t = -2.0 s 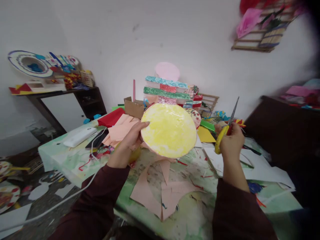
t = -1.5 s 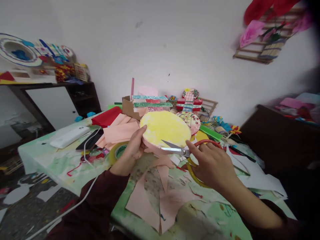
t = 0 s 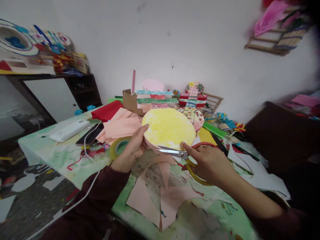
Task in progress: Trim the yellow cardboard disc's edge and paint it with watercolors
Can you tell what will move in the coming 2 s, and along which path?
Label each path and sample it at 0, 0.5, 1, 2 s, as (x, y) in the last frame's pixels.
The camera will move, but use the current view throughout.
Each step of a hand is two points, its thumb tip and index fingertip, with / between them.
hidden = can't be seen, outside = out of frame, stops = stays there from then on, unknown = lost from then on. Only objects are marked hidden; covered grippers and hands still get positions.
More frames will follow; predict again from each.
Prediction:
cardboard craft with yellow disc: (168, 129) (169, 129) (169, 130) (167, 122)
red and yellow scissors: (187, 156) (187, 157) (185, 158) (213, 142)
right hand: (187, 163)/(182, 144) (185, 165)/(183, 145) (185, 165)/(181, 145) (200, 138)/(203, 136)

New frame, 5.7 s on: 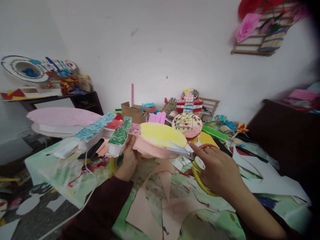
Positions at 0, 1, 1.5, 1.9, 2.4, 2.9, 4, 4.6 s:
cardboard craft with yellow disc: (162, 136) (167, 143) (167, 144) (168, 144) (168, 144) (168, 142) (168, 142) hidden
red and yellow scissors: (193, 157) (189, 162) (190, 165) (190, 163) (191, 165) (192, 161) (190, 163) (188, 162)
left hand: (136, 135)/(135, 132) (138, 135)/(141, 131) (139, 136)/(143, 134) unknown
right hand: (187, 167)/(190, 144) (187, 174)/(183, 149) (186, 180)/(183, 156) (185, 180)/(184, 156) (187, 179)/(184, 159) (187, 177)/(189, 151) (185, 177)/(186, 152) (184, 175)/(185, 152)

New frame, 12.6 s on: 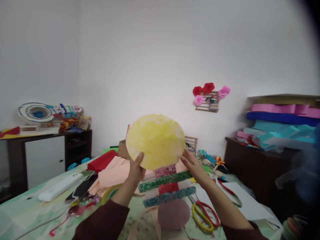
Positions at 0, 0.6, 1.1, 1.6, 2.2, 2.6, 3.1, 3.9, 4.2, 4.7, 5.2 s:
cardboard craft with yellow disc: (155, 141) (153, 144) (169, 179) (167, 198) (163, 193) (168, 198) (177, 203) (173, 196) stops
left hand: (142, 151)/(137, 143) (141, 165)/(136, 147) (142, 168)/(143, 152) (157, 180)/(157, 170) (153, 188)/(151, 180) (155, 190)/(153, 178) (152, 181)/(151, 179) (184, 238)/outside outside outside outside
right hand: (180, 156)/(180, 148) (175, 150)/(172, 147) (169, 144)/(174, 149) unknown

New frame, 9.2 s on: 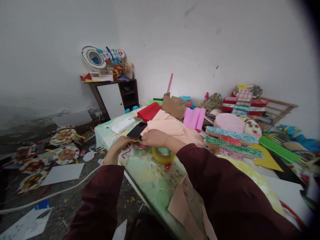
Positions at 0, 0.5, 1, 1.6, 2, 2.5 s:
flower-shaped paint palette: (137, 143) (137, 142) (151, 152) (184, 185) (197, 202) (210, 216)
thin blue paintbrush: hidden (167, 145) outside (283, 238) (247, 224) (256, 230)
left hand: (135, 139)/(132, 143) (134, 139)/(134, 139) (141, 152)/(137, 147) (176, 170)/(173, 166) (192, 184)/(186, 182) (201, 195)/(197, 192)
right hand: (144, 143)/(145, 144) (174, 145)/(168, 149) outside outside outside (247, 226)/(244, 220)

